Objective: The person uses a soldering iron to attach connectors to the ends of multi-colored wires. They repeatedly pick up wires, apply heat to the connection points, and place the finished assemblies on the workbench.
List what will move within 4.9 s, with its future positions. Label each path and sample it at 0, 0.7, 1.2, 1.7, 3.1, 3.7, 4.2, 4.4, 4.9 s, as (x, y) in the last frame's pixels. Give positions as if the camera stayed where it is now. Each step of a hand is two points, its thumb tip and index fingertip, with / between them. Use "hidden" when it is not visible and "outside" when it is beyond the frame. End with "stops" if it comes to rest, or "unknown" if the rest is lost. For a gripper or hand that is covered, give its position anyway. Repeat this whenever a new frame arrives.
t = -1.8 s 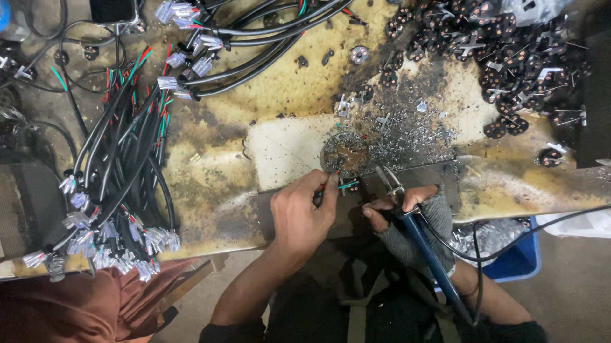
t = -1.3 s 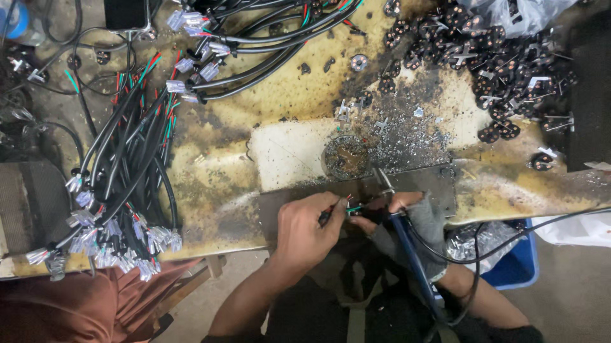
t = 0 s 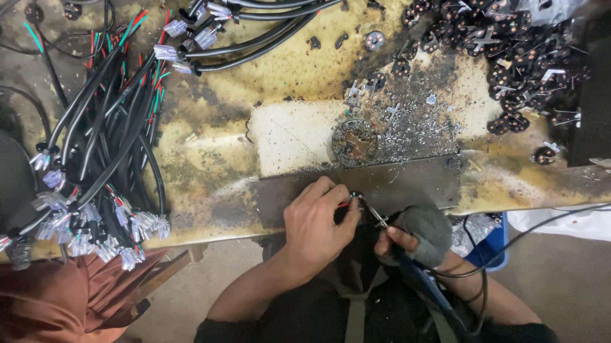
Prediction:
blue soldering iron: (416, 272) (428, 257) (432, 259) (442, 249) (443, 227) (495, 193) (409, 225) (402, 231) (425, 224)
round black connector: hidden hidden hidden hidden hidden (466, 137) (409, 182) (404, 180) (393, 188)
right hand: (387, 233)/(391, 242) (397, 221)/(398, 234) (400, 220)/(404, 227) (404, 213)/(406, 213) (406, 226)/(408, 206) (486, 169)/(492, 134) (408, 206)/(395, 184) (404, 206)/(387, 182) (378, 197)/(411, 183)

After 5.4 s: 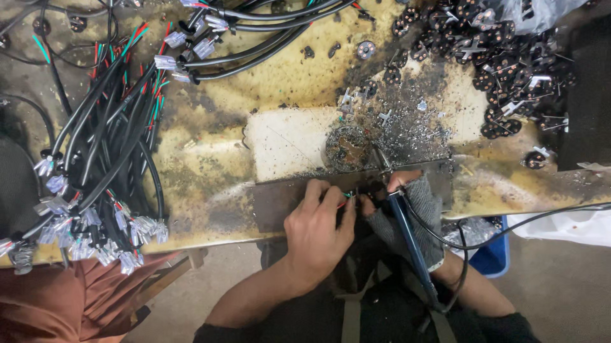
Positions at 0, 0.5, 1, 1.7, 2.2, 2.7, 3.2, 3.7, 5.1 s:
blue soldering iron: (408, 232) (412, 231) (408, 234) (427, 229) (432, 229) (427, 229) (412, 231) (399, 236) (418, 262)
black cable with colored wires: (340, 212) (232, 67) (242, 55) stops
black cable with colored wires: hidden hidden (101, 147) (343, 220) (361, 213) (338, 215) (332, 193) (328, 181) (329, 205)
round black connector: (375, 190) (371, 187) (353, 194) stops
left hand: (350, 204)/(339, 201) (262, 126)/(269, 63) (136, 183)/(131, 186) (356, 216)/(353, 211) (369, 229)/(358, 215) (360, 209)/(354, 204) (344, 182)/(337, 180) (343, 174)/(333, 176) (346, 199)/(336, 195)
right hand: (366, 199)/(392, 186) (364, 200)/(395, 187) (371, 202)/(389, 195) (375, 208)/(404, 190) (380, 207)/(410, 192) (372, 209)/(402, 194) (370, 198)/(394, 188) (385, 203)/(382, 200) (384, 225)/(389, 223)

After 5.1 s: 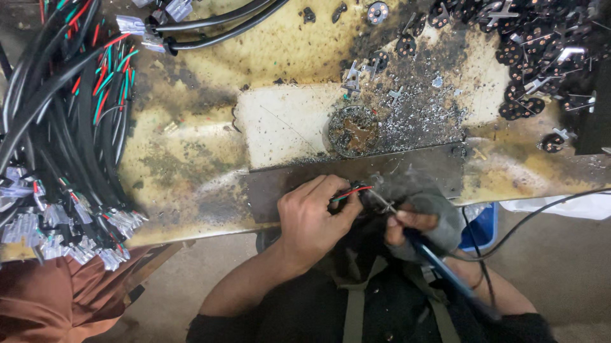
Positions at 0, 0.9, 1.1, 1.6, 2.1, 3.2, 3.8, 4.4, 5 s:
blue soldering iron: (430, 257) (426, 262) (427, 262) (409, 219) (425, 236) (431, 224) (428, 228) (409, 234) (414, 232)
black cable with colored wires: (336, 200) (336, 198) (336, 199) (338, 202) (338, 204) (339, 204) (339, 190) (349, 195) (336, 206)
left hand: (356, 193)/(345, 189) (356, 191)/(344, 186) (357, 192)/(345, 190) (354, 197)/(343, 192) (358, 198)/(345, 193) (356, 185)/(354, 186) (355, 172)/(342, 182) (353, 197)/(351, 191) (355, 202)/(350, 200)
right hand: (393, 217)/(398, 215) (405, 213)/(412, 203) (403, 209)/(412, 203) (358, 197)/(379, 186) (369, 227)/(373, 214) (374, 197)/(376, 191) (371, 202)/(378, 199) (375, 217)/(390, 193) (392, 212)/(386, 199)

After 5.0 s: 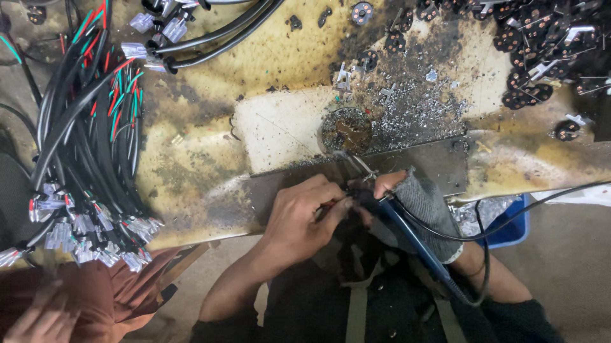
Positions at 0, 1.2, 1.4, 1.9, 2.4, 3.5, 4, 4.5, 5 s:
blue soldering iron: (406, 232) (426, 257) (424, 262) (428, 259) (444, 255) (466, 224) (526, 131) (467, 198) (405, 219)
black cable with colored wires: (327, 208) (336, 206) (336, 206) stops
left hand: (344, 203)/(340, 202) (344, 194)/(332, 198) (344, 194)/(332, 197) (342, 193)/(331, 195) (342, 193)/(331, 195) (344, 193)/(332, 194) (346, 196)/(332, 196) (347, 199)/(334, 202) (347, 191)/(334, 194)
right hand: (382, 212)/(378, 199) (392, 209)/(395, 227) (387, 219)/(392, 234) (391, 218)/(395, 236) (397, 211)/(398, 224) (404, 212)/(404, 203) (517, 72)/(539, 54) (446, 154)/(441, 148) (401, 193)/(387, 168)

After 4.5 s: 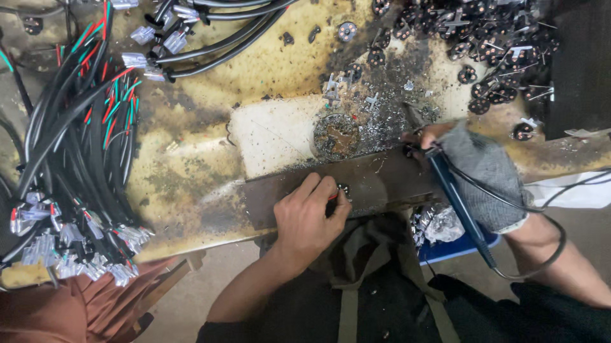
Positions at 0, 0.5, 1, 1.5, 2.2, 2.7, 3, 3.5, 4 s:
blue soldering iron: (449, 186) (396, 209) (423, 203) (400, 207) (398, 210) (410, 217) (426, 210) (426, 210) (429, 206)
black cable with colored wires: (331, 205) (331, 197) (337, 198) (316, 199) (222, 55) stops
black cable with colored wires: hidden hidden hidden hidden (84, 159) (73, 154) (339, 218) (337, 209) (343, 205)
round black connector: (411, 151) (402, 144) (372, 165) (368, 174) (347, 178) stops
left hand: (343, 193)/(331, 196) (342, 187)/(330, 190) (347, 187)/(336, 190) (333, 194)/(316, 184) (99, 195)/(91, 205) (111, 197)/(110, 201) (348, 234)/(338, 222) (347, 198)/(352, 205) (350, 202)/(343, 194)
right hand: (428, 148)/(424, 143) (391, 187)/(378, 163) (370, 180)/(400, 154) (360, 187)/(382, 167) (351, 186)/(383, 171) (362, 191)/(376, 178) (367, 195)/(398, 173) (365, 195)/(382, 186) (367, 199)/(380, 189)

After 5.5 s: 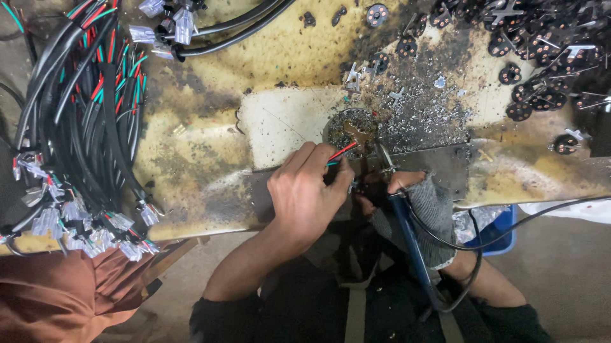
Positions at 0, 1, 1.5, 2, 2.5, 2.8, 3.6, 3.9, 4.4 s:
blue soldering iron: (409, 229) (429, 265) (433, 262) (449, 257) (442, 250) (416, 247) (416, 214) (426, 218) (427, 214)
black cable with colored wires: (329, 167) (336, 195) (335, 195) (336, 195) (338, 194) (339, 195) (339, 193) (350, 198) (332, 173)
round black connector: (361, 185) (361, 185) (361, 185) (361, 185) (361, 185) (361, 185) hidden hidden (351, 164)
left hand: (341, 161)/(333, 156) (354, 193)/(344, 188) (351, 191)/(341, 187) (352, 191)/(340, 187) (353, 190)/(340, 187) (351, 189)/(339, 188) (355, 198)/(341, 185) (360, 189)/(356, 184) (345, 157)/(331, 164)
right hand: (396, 182)/(385, 194) (401, 214)/(397, 220) (401, 211)/(397, 209) (402, 206)/(406, 207) (395, 212)/(408, 208) (383, 229)/(386, 216) (371, 182)/(394, 175) (375, 180)/(387, 179) (379, 187)/(419, 171)

